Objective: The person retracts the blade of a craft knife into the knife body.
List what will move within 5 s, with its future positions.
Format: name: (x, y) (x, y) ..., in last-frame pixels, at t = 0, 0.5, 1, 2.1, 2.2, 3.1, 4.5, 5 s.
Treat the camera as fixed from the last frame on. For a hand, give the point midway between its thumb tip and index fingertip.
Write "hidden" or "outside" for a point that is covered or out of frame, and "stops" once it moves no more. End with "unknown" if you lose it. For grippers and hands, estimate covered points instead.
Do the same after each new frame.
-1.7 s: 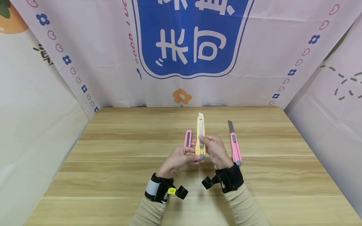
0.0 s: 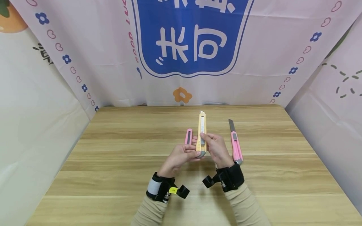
yellow craft knife: (202, 135) (202, 135) (201, 134) (200, 134) (200, 134) (199, 134) (206, 141) (213, 147)
left hand: (196, 152) (195, 152) (195, 151) (194, 150) (194, 150) (193, 149) (201, 158) (191, 151)
right hand: (195, 134) (195, 135) (194, 134) (194, 134) (193, 134) (192, 135) (201, 144) (207, 149)

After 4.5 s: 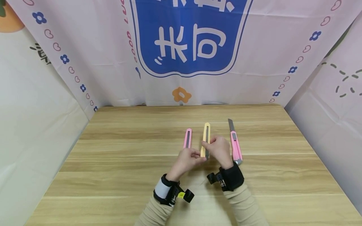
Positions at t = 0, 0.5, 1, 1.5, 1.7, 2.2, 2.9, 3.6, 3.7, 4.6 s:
yellow craft knife: (206, 141) (212, 147) stops
left hand: (200, 158) (190, 151) stops
right hand: (200, 144) (207, 149) (207, 149) (206, 149) (206, 149) (213, 144) (230, 149) (231, 151) (231, 151) (227, 143)

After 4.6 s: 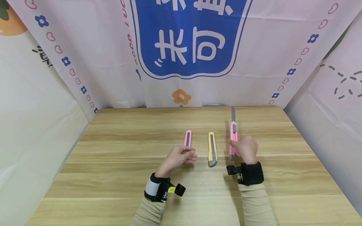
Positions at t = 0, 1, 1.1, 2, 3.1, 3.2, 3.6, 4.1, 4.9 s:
pink craft knife: (234, 141) (213, 139) (210, 140) (201, 142) (206, 145) stops
left hand: (189, 151) (195, 150) (197, 151) (198, 155) (201, 162) (200, 161) (200, 159) stops
right hand: (227, 145) (207, 142) (203, 143) (195, 144) (199, 127) (197, 126) (195, 125) stops

